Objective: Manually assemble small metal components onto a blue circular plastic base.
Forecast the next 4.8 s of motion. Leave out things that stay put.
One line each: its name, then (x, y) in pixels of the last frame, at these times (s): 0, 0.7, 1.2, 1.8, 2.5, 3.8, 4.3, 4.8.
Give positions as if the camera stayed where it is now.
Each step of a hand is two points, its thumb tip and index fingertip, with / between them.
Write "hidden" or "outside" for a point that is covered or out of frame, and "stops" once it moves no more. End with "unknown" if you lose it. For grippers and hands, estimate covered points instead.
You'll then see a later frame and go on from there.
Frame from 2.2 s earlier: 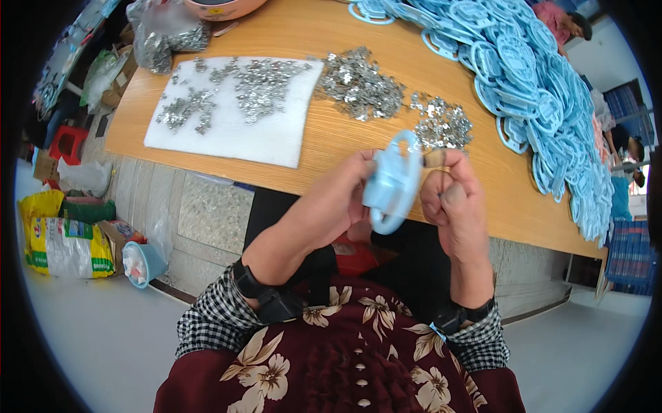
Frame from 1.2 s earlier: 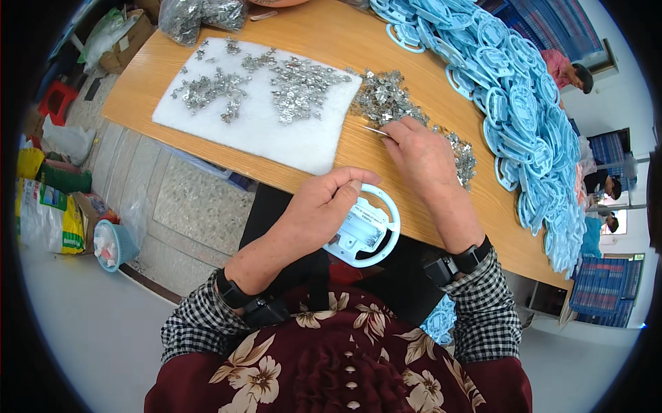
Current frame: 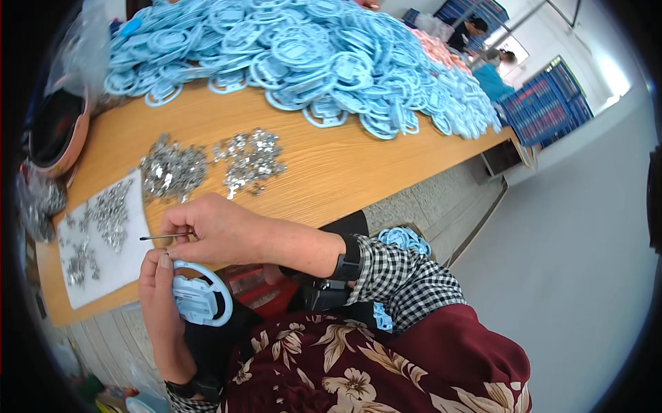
light blue plastic steering-wheel base: (197, 294) (199, 247) (215, 237) (212, 238) (212, 241) (219, 252) stops
thin metal pick tool: (165, 236) (247, 226) (255, 207) (249, 209) (240, 211) (206, 229) (214, 229) (212, 232)
small metal battery contact: (167, 251) (222, 244) (228, 219) (227, 225) (221, 227) hidden hidden hidden
left hand: (167, 258)/(176, 254) (167, 238)/(166, 217) (205, 236)/(195, 218) (203, 239)/(198, 213) (196, 233)/(203, 213) (193, 225)/(199, 222) stops
right hand: (174, 255)/(176, 247) (231, 249)/(233, 248) (236, 222)/(241, 219) (233, 217)/(235, 214) (226, 224)/(228, 224) (216, 235)/(210, 227) (236, 234)/(220, 224) (240, 235)/(219, 226)

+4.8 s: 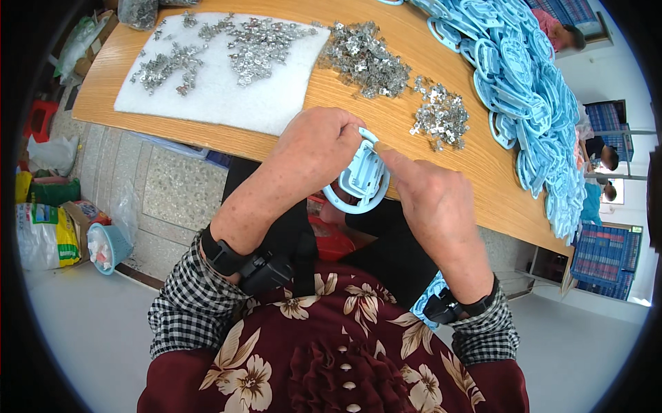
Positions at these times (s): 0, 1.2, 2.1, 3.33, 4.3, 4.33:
light blue plastic steering-wheel base: (357, 172) (386, 199) (357, 183) (431, 306) hidden hidden
thin metal pick tool: (374, 151) (422, 157) (421, 159) hidden hidden hidden
left hand: (356, 130)/(354, 131) (373, 167)/(390, 144) (368, 170)/(402, 176) (387, 221)/(394, 217) (452, 225)/(449, 218) (454, 218)/(451, 210)
right hand: (404, 177)/(389, 152) (427, 171)/(406, 179) (407, 174)/(388, 166) (446, 301)/(443, 306) (511, 266)/(506, 258) (512, 257)/(507, 249)

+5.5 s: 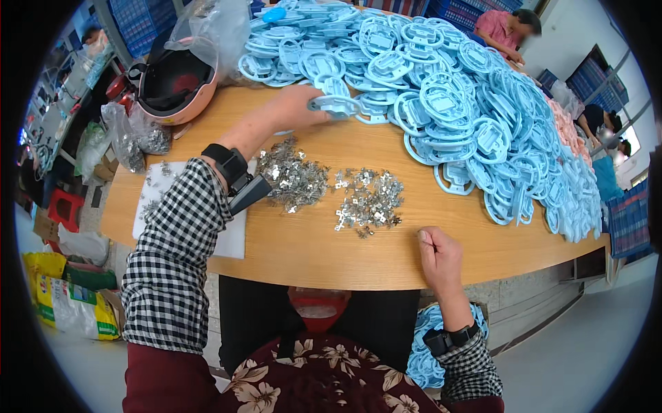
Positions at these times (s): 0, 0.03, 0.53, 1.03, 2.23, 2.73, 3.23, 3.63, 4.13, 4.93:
light blue plastic steering-wheel base: (334, 105) (333, 102) (346, 102) (344, 275) (326, 305) (326, 293) (324, 276) (321, 242) (330, 259) (330, 268)
thin metal pick tool: hidden hidden hidden (415, 267) (376, 276) (381, 257) (384, 269) (396, 252) (397, 255) (372, 257)
small metal battery contact: hidden hidden hidden hidden hidden (344, 258) (355, 262) (359, 262) (363, 271) (349, 255)
left hand: (330, 117)/(322, 102) (329, 115)/(321, 100) (339, 108)/(338, 112) (330, 279)/(344, 275) (335, 256)/(351, 274) (337, 262)/(342, 270) (316, 245)/(329, 235) (302, 240)/(304, 214) (304, 254)/(304, 223) (325, 259)/(328, 236)
right hand: (422, 235)/(421, 236) (422, 235)/(421, 236) (429, 238)/(427, 233) (382, 268)/(375, 271) (362, 263)/(365, 259) (352, 268)/(354, 261) (359, 270)/(360, 264) (363, 267)/(360, 260) (368, 274)/(366, 273) (356, 261)/(355, 249)

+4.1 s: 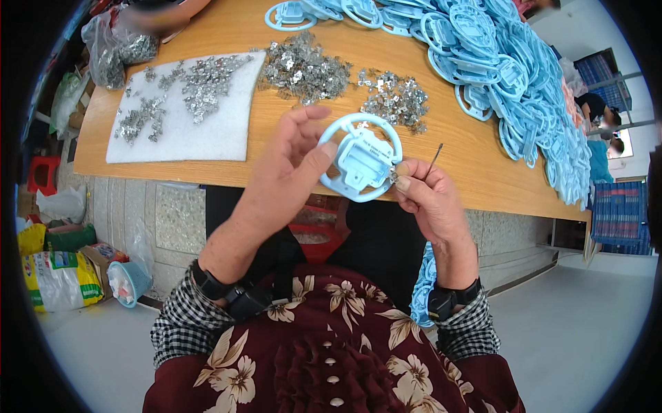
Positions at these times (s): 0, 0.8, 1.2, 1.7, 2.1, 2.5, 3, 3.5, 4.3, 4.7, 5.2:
light blue plastic steering-wheel base: (360, 157) (349, 175) (348, 176) (348, 177) (351, 177) (352, 178) (351, 182) (353, 178) (353, 171) (331, 157) (318, 155)
thin metal pick tool: (433, 161) (401, 163) (398, 161) (394, 159) (385, 159) (371, 184) (370, 181) (411, 166) (410, 160) (414, 155) (400, 159)
small metal battery contact: (393, 178) (375, 160) (374, 159) hidden hidden hidden hidden hidden hidden hidden hidden
left hand: (330, 149)/(330, 114) (348, 162)/(346, 140) (348, 163)/(345, 143) (350, 162)/(345, 144) (354, 162)/(350, 145) (355, 163)/(349, 146) (355, 165)/(349, 146) (355, 162)/(354, 145) (349, 156)/(348, 130) (337, 136)/(355, 145) (319, 136)/(344, 130)
right hand: (400, 181)/(395, 180) (383, 167)/(382, 153) (383, 166)/(385, 158) (383, 169)/(389, 160) (385, 167)/(384, 158) (386, 187)/(372, 156) (382, 188)/(366, 156) (396, 169)/(406, 172) (399, 172)/(397, 159) (401, 163)/(395, 154) (348, 177)/(342, 152)

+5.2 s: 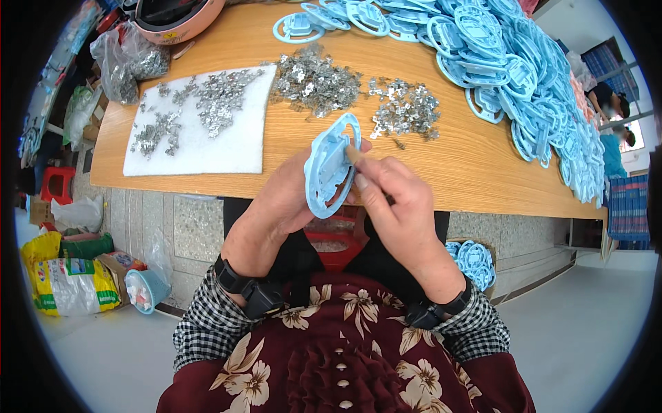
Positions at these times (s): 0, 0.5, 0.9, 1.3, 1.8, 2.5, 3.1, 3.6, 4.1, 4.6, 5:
light blue plastic steering-wheel base: (332, 165) (376, 159) (338, 187) (306, 204) (318, 203) (332, 174) (335, 180) (337, 182) (340, 190) (342, 209) (342, 222)
thin metal pick tool: (413, 167) (397, 172) (384, 176) (302, 120) (340, 111) (413, 126) (365, 151) (366, 163) (400, 155) (398, 168) (373, 200)
small metal battery contact: hidden hidden hidden hidden (316, 135) (384, 150) (357, 164) hidden hidden hidden hidden
left hand: (332, 146)/(357, 140) (357, 152)/(374, 146) (330, 176)/(338, 161) (301, 174)/(313, 157) (313, 145)/(320, 146) (327, 163)/(322, 139) (329, 165)/(319, 140) (335, 166)/(331, 147) (329, 176)/(335, 152) (336, 194)/(344, 160) (330, 193)/(356, 191)
right hand: (362, 186)/(355, 162) (361, 211)/(369, 167) (383, 203)/(367, 192) (322, 119)/(319, 113) (323, 132)/(324, 139) (391, 157)/(385, 147) (362, 168)/(365, 161) (368, 174)/(366, 163) (377, 171)/(365, 175) (373, 181)/(359, 183) (351, 201)/(367, 195)

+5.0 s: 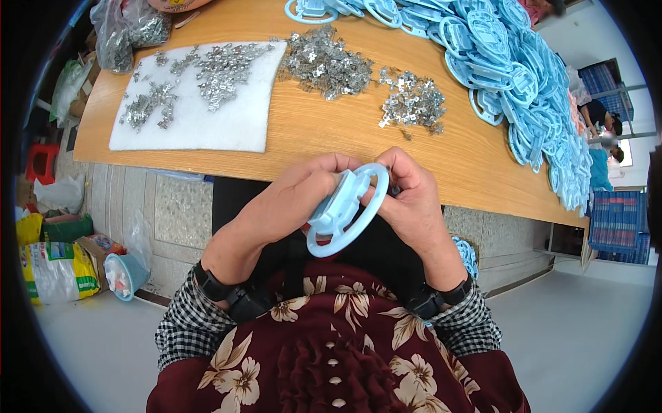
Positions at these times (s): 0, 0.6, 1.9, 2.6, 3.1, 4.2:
light blue plastic steering-wheel base: (346, 210) (316, 207) (253, 207) (280, 212) (301, 181) (306, 185)
thin metal pick tool: (381, 189) (360, 115) (267, 82) (312, 135) (345, 127) (307, 152)
small metal battery contact: hidden hidden (263, 107) (282, 146) (320, 148) hidden
left hand: (338, 179)/(362, 178) (306, 188)/(318, 159) (232, 156)/(255, 157) (268, 143)/(289, 154) (286, 136)/(304, 134) (289, 136)/(300, 133)
right hand: (358, 188)/(375, 183) (339, 133)/(343, 127) (269, 105)/(282, 102) (295, 149)/(301, 135) (331, 152)/(334, 145) (316, 167)/(314, 151)

